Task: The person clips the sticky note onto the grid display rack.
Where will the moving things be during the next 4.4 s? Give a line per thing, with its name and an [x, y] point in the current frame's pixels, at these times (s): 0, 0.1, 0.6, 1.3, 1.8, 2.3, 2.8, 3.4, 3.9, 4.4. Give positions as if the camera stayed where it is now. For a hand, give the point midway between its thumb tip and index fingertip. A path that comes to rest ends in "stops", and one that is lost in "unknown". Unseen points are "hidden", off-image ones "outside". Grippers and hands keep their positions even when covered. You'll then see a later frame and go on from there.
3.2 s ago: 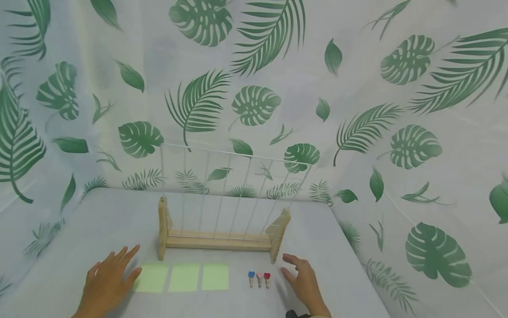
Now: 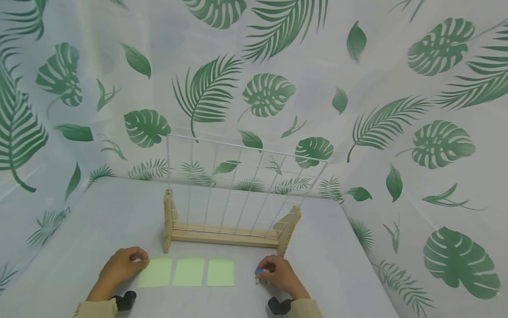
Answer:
light green sticky note: [156, 273] [155, 273] [154, 273] [151, 269] [154, 265] [157, 262] [163, 256] [165, 253] [170, 247] [172, 244]
blue heart clothespin: [259, 275] [258, 275] [259, 270] [259, 263] [258, 257] [257, 254] [257, 249] [255, 246] [253, 243] [250, 241]
left hand: [157, 260] [157, 260] [154, 261] [151, 255] [154, 249] [157, 246] [162, 240] [165, 237] [169, 231] [171, 228]
right hand: [266, 272] [267, 272] [267, 268] [267, 259] [267, 253] [267, 249] [265, 244] [264, 241] [261, 239] [259, 236]

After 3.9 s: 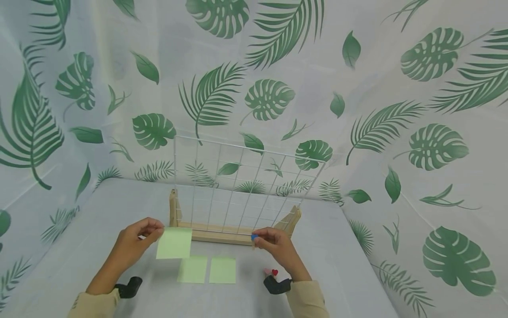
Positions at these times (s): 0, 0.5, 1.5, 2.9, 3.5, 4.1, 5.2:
light green sticky note: [175, 243] [177, 240] [181, 231] [188, 223] [192, 217] [194, 212] [197, 200]
blue heart clothespin: [254, 240] [251, 238] [248, 233] [236, 222] [234, 217] [229, 212] [222, 197]
left hand: [174, 228] [176, 225] [178, 216] [186, 205] [189, 200] [192, 196] [195, 184]
right hand: [262, 237] [260, 234] [257, 229] [246, 217] [243, 212] [239, 208] [233, 194]

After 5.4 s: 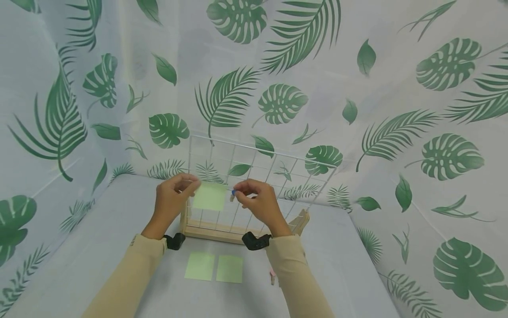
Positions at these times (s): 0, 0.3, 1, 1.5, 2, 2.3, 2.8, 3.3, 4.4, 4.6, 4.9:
light green sticky note: [210, 197] [212, 192] [215, 185] [216, 181] [216, 176] [216, 174] stops
blue heart clothespin: [233, 195] [231, 190] [230, 179] [229, 173] [228, 163] [226, 160] [223, 158] stops
left hand: [208, 182] [210, 177] [213, 169] [213, 165] [213, 161] [214, 159] [215, 158] [216, 157] [210, 166] [212, 169] [211, 173]
right hand: [243, 192] [242, 187] [241, 177] [241, 170] [240, 160] [238, 157] [232, 154] [232, 153] [256, 165] [256, 170] [256, 178]

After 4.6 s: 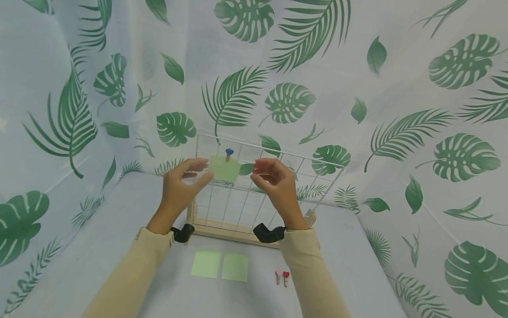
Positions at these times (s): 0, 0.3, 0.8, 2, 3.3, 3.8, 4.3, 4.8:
left hand: [218, 167] [217, 172] [218, 182] [215, 201] [215, 217] [217, 223] [219, 232] [219, 235]
right hand: [263, 169] [262, 177] [268, 189] [279, 211] [288, 230] [294, 238] [294, 246] [296, 248]

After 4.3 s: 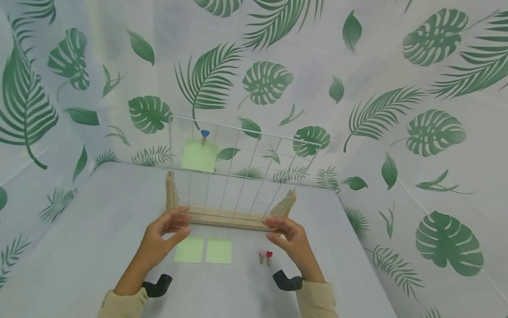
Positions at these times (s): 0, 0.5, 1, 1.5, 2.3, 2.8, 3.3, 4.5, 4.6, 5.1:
left hand: [199, 218] [199, 222] [197, 224] [197, 227] [197, 230] [195, 231] [191, 232] [191, 238] stops
right hand: [275, 227] [276, 230] [276, 233] [275, 236] [275, 241] [274, 243] [272, 246] stops

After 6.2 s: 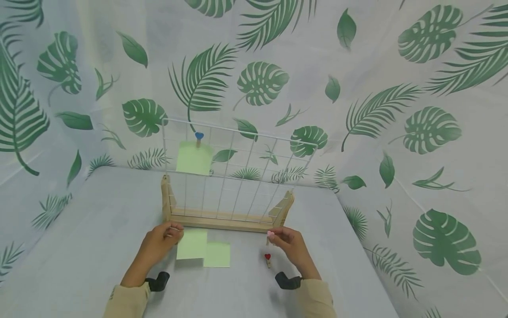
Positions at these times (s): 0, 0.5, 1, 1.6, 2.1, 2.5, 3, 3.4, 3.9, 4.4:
light green sticky note: [192, 244] [194, 242] [197, 238] [200, 232] [204, 229] [208, 226] [211, 223] [213, 220] [215, 216] [217, 211]
pink heart clothespin: [269, 237] [272, 234] [273, 230] [272, 227] [269, 223] [267, 219] [266, 216] [265, 212] [265, 207] [263, 203]
left hand: [192, 231] [195, 229] [198, 225] [199, 218] [203, 215] [206, 211] [209, 208] [212, 204] [214, 199] [217, 195]
right hand: [277, 233] [279, 230] [280, 226] [279, 222] [276, 219] [274, 216] [273, 212] [272, 209] [273, 204] [272, 200]

